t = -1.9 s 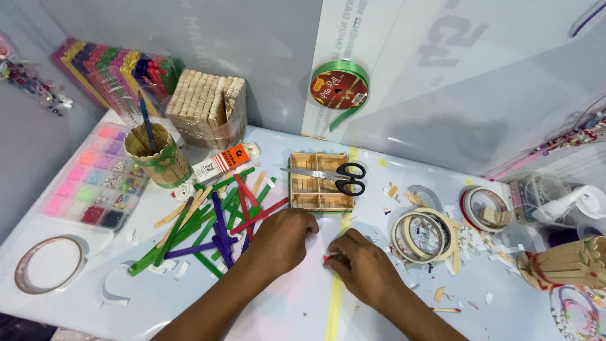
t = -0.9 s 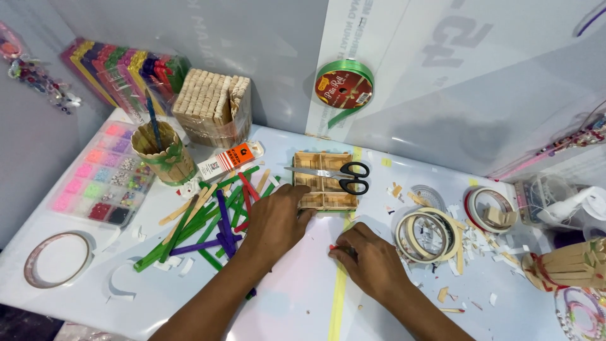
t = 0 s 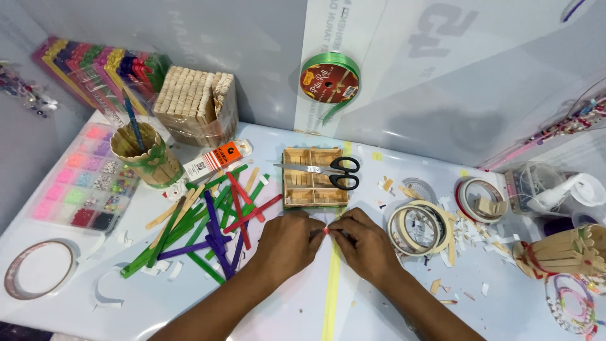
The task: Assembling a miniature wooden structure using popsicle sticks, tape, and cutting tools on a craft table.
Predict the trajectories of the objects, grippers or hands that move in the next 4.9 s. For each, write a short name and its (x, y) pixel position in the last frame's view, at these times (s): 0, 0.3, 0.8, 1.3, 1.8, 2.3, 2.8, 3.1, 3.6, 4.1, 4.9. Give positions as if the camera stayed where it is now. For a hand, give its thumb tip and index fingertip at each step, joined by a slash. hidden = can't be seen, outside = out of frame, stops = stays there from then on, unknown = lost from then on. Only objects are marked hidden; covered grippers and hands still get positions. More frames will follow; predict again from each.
small red heart cutout: (326, 230) (324, 230) (329, 230) (336, 218) (337, 218) (336, 219) (334, 215) (318, 199) (313, 195) (318, 201) (325, 221)
yellow and clear utility knife: hidden hidden hidden hidden hidden hidden hidden (390, 277) (390, 277) (394, 246) (358, 201)
left hand: (321, 233)/(316, 242) (320, 233)/(320, 237) (325, 232)/(328, 222) (333, 220)/(331, 223) (334, 222)/(333, 223) (333, 222)/(333, 223) (332, 218)/(331, 223) (313, 202)/(315, 202) (310, 196)/(312, 201) (315, 202)/(316, 209) (318, 221)/(326, 223)
right hand: (334, 233)/(329, 228) (333, 233)/(329, 227) (333, 232)/(331, 231) (339, 223)/(337, 221) (341, 222)/(340, 224) (340, 223)/(339, 227) (342, 222)/(342, 225) (379, 211)/(378, 204) (373, 264)/(382, 264) (385, 231)/(375, 220) (353, 210)/(329, 206)

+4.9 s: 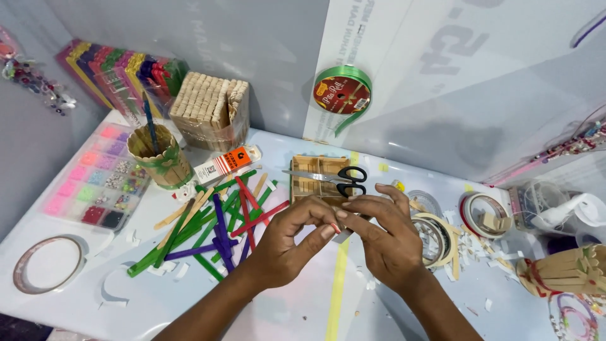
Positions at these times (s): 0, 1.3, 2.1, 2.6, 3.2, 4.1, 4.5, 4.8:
yellow and clear utility knife: (371, 210) (372, 209) (371, 209) (370, 209) (366, 208) (367, 224) (358, 241) (358, 243)
right hand: (363, 218)/(340, 214) (362, 217)/(339, 215) (361, 218)/(339, 212) (358, 217)/(338, 211) (352, 215)/(336, 208) (359, 229)/(364, 210) (354, 240)/(346, 227) (354, 242)/(346, 227)

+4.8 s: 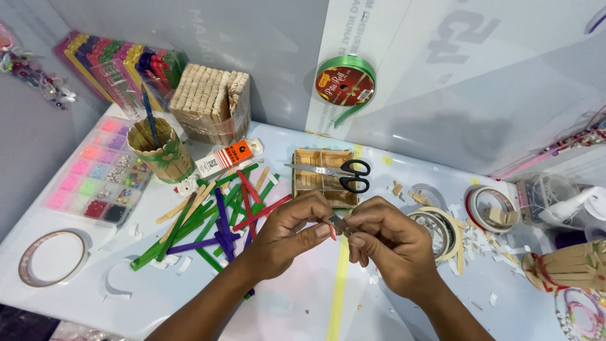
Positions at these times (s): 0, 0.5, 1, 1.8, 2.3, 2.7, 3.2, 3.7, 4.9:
small red heart cutout: (333, 233) (334, 236) (334, 239) (335, 240) (336, 242) (336, 243) (335, 240) (335, 241) (331, 213)
left hand: (328, 226)/(333, 234) (330, 229)/(337, 235) (330, 231)/(338, 236) (330, 233)/(339, 236) (331, 234)/(340, 237) (331, 233)/(339, 236) (330, 232)/(336, 235) (332, 233)/(338, 236) (328, 209)/(324, 220)
right hand: (356, 237)/(349, 222) (354, 239)/(346, 226) (353, 241)/(344, 227) (351, 242)/(347, 230) (354, 245)/(348, 233) (353, 246)/(349, 234) (351, 244)/(347, 232) (353, 245)/(346, 236) (355, 211)/(349, 208)

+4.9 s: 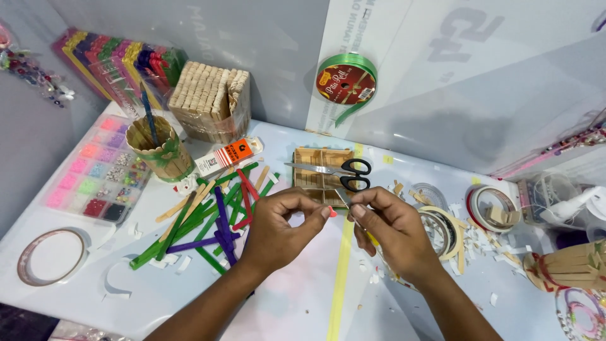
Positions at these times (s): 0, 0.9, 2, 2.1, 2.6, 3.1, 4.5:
yellow and clear utility knife: (369, 234) (375, 229) (376, 226) (378, 226) (384, 220) (387, 219) (369, 240)
left hand: (328, 209)/(324, 219) (335, 214)/(337, 214) (335, 216)/(335, 219) (335, 215)/(335, 217) (333, 214)/(332, 222) (331, 214)/(330, 218) (359, 261)/(344, 270)
right hand: (356, 210)/(350, 207) (343, 219)/(349, 219) (351, 216)/(350, 216) (349, 217)/(345, 216) (350, 219)/(353, 218) (361, 211)/(356, 218) (379, 174)/(382, 175)

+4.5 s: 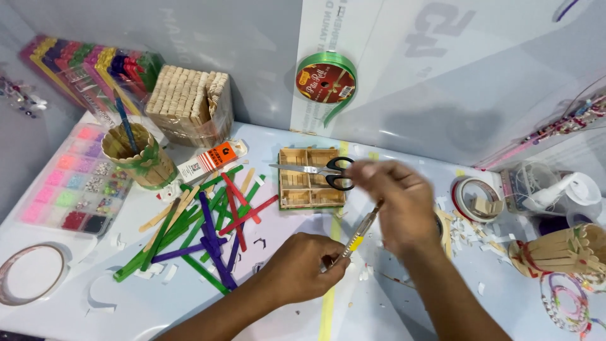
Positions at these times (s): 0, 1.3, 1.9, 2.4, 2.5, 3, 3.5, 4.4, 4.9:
yellow and clear utility knife: (356, 239) (343, 228) (341, 227) (341, 226) (343, 229) (342, 226) (336, 219) stops
left hand: (346, 261)/(333, 270) (325, 249)/(324, 250) (325, 249)/(322, 249) (324, 251)/(324, 250) (324, 252)/(325, 252) (325, 246)/(329, 246) (319, 241)/(319, 240) stops
right hand: (362, 173)/(365, 173) (367, 197)/(371, 207) (396, 181)/(397, 205) (378, 209)/(372, 202) (369, 206)/(368, 204) (372, 194)/(374, 206) (398, 169)/(370, 198) (388, 186)/(377, 196) (393, 176)/(380, 200)

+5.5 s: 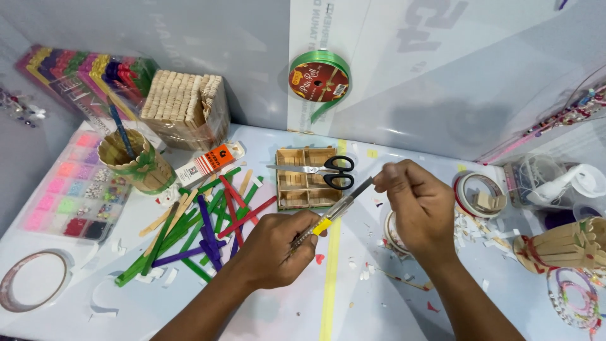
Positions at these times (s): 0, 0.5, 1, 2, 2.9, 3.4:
yellow and clear utility knife: (330, 217) (312, 190) (272, 170) (296, 199) (312, 212) (311, 212)
black-handled scissors: (319, 170) (319, 170) (309, 167) (362, 198) (376, 206) (373, 212)
left hand: (314, 240)/(312, 240) (296, 217)/(306, 225) (268, 180)/(284, 175) (301, 199)/(318, 208) (315, 214)/(332, 218) (314, 212)/(331, 217)
right hand: (391, 166)/(375, 183) (344, 174)/(340, 168) (313, 172)/(306, 164) (363, 194)/(360, 201) (358, 188)/(394, 205) (350, 196)/(382, 219)

